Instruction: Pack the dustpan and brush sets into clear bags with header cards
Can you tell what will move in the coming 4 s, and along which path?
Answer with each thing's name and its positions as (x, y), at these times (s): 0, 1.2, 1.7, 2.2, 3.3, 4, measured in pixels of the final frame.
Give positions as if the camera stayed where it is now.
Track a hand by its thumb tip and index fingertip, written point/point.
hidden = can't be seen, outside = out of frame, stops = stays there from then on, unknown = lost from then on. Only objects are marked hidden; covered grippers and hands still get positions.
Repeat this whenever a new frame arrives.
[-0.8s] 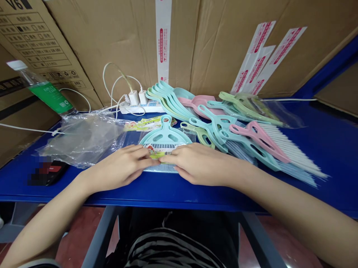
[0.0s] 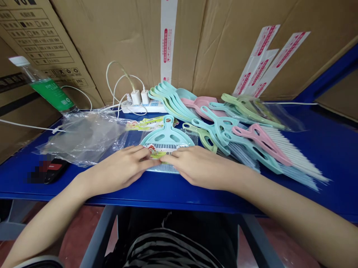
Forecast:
left hand: (145, 166)/(162, 166) (145, 169)/(161, 165) (147, 165)/(158, 164) (148, 159)/(152, 159) (143, 158)/(148, 156) (140, 152)/(135, 149)

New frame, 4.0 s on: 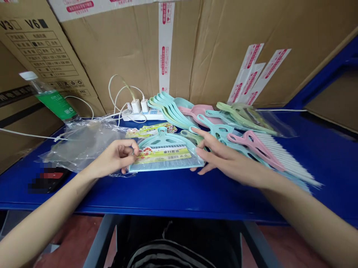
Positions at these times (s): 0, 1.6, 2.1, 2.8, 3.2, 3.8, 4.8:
bagged teal dustpan and brush set: (164, 151) hidden hidden (241, 110) (243, 109) (252, 109) (244, 119)
pink dustpan: (201, 112) (201, 112) (201, 112) (202, 108) (201, 107) (161, 102) (168, 166)
pink brush with white bristles: (265, 151) (265, 151) (265, 151) (265, 151) (265, 151) (265, 151) (207, 165)
left hand: (141, 160)/(136, 157) (159, 156)/(166, 157) (157, 155)/(163, 157) (190, 112)/(194, 108) (187, 109)/(194, 106) (139, 95)/(141, 90) (145, 162)/(153, 143)

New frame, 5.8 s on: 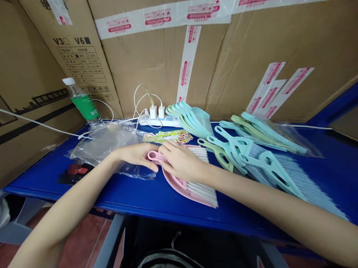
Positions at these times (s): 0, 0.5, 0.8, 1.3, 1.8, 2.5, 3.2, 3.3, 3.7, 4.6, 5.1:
pink dustpan: (187, 179) (186, 174) (187, 174) (188, 174) (189, 176) (187, 178) (197, 177) stops
yellow-green header card: hidden hidden hidden hidden hidden hidden hidden hidden (179, 137) (199, 170) (197, 178)
left hand: (162, 172)/(165, 163) (165, 156)/(160, 163) (168, 161)/(163, 164) (168, 163)/(162, 164) (168, 168)/(161, 166) (168, 161)/(162, 155) (183, 138)/(181, 137) (182, 137)/(181, 137) (181, 136)/(181, 137) (199, 179)/(200, 185) (197, 185)/(197, 191)
right hand: (159, 160)/(159, 158) (179, 184)/(173, 158) (176, 184)/(170, 155) (174, 184)/(171, 153) (175, 189)/(169, 155) (178, 193)/(173, 158) (176, 193)/(174, 158) (176, 193)/(174, 158) (176, 193)/(174, 157) (198, 151)/(187, 145) (194, 160)/(187, 158)

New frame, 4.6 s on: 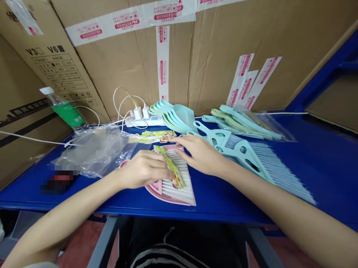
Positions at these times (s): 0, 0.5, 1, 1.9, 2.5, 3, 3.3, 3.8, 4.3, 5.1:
pink dustpan: (167, 175) (167, 175) (167, 175) (163, 169) (165, 167) (172, 171) (172, 171) (165, 155) (158, 151) (170, 160)
pink brush with white bristles: (164, 174) (164, 174) (164, 174) (161, 166) (162, 165) (169, 168) (170, 168) (162, 153) (157, 149) (168, 158)
yellow-green header card: (171, 167) (175, 174) (180, 175) (180, 170) (181, 170) (188, 173) (187, 171) (178, 155) (174, 151) (190, 159)
right hand: (176, 148)/(167, 143) (174, 158)/(168, 156) (172, 161)/(171, 155) (176, 157)/(170, 150) (177, 151)/(173, 144) (183, 147)/(183, 149) (182, 143)/(181, 147) (176, 143)/(173, 126) (171, 147)/(168, 136) (184, 153)/(179, 142)

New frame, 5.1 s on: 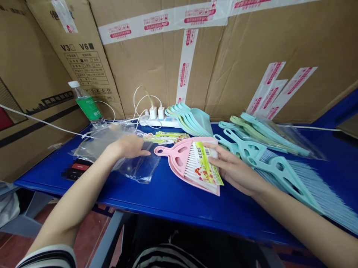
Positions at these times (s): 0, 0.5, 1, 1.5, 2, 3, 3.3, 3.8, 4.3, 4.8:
pink dustpan: (192, 162) (190, 163) (195, 163) (196, 162) (196, 163) (192, 163) (192, 163) (184, 162) (169, 160) (164, 166)
pink brush with white bristles: (187, 159) (186, 160) (189, 160) (190, 160) (190, 161) (186, 161) (187, 162) (179, 160) (165, 157) (161, 162)
yellow-green header card: (208, 164) (204, 162) (209, 159) (208, 158) (208, 158) (204, 160) (202, 160) (193, 160) (177, 158) (170, 165)
clear plastic bag: (131, 159) (131, 159) (138, 161) (148, 162) (156, 166) (162, 164) (162, 163) (164, 163) (171, 163) (169, 174)
left hand: (148, 153)/(135, 154) (146, 153)/(141, 158) (152, 149)/(149, 154) (164, 148)/(160, 151) (172, 147)/(167, 153) (152, 150)/(150, 155) (158, 152)/(149, 159) (148, 149)/(143, 155) (140, 146)/(139, 149) (136, 143)/(147, 145)

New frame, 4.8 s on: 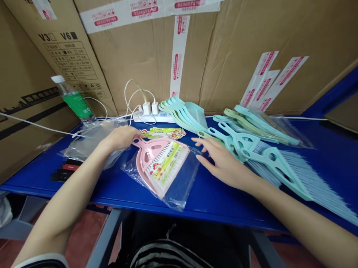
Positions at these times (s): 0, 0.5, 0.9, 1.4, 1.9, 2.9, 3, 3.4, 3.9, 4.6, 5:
pink dustpan: (159, 162) (161, 164) (162, 166) (163, 166) (166, 163) (167, 158) stops
pink brush with white bristles: (156, 159) (159, 158) (160, 160) (161, 160) (164, 156) (166, 152) stops
clear plastic bag: (164, 170) (165, 176) (166, 177) (167, 177) (169, 171) (170, 164) stops
left hand: (129, 141)/(141, 142) (141, 134)/(148, 136) (144, 132)/(148, 133) (151, 141)/(150, 136) (155, 140)/(162, 133) (157, 136)/(163, 137) (157, 137)/(163, 137) stops
right hand: (196, 154)/(187, 141) (197, 160)/(184, 155) (200, 169)/(182, 155) (199, 169)/(181, 157) (201, 169)/(182, 161) (198, 170)/(186, 174) (199, 169)/(188, 174) (204, 168)/(194, 175) (200, 173)/(183, 175) (190, 173)/(179, 165) (184, 176)/(183, 165)

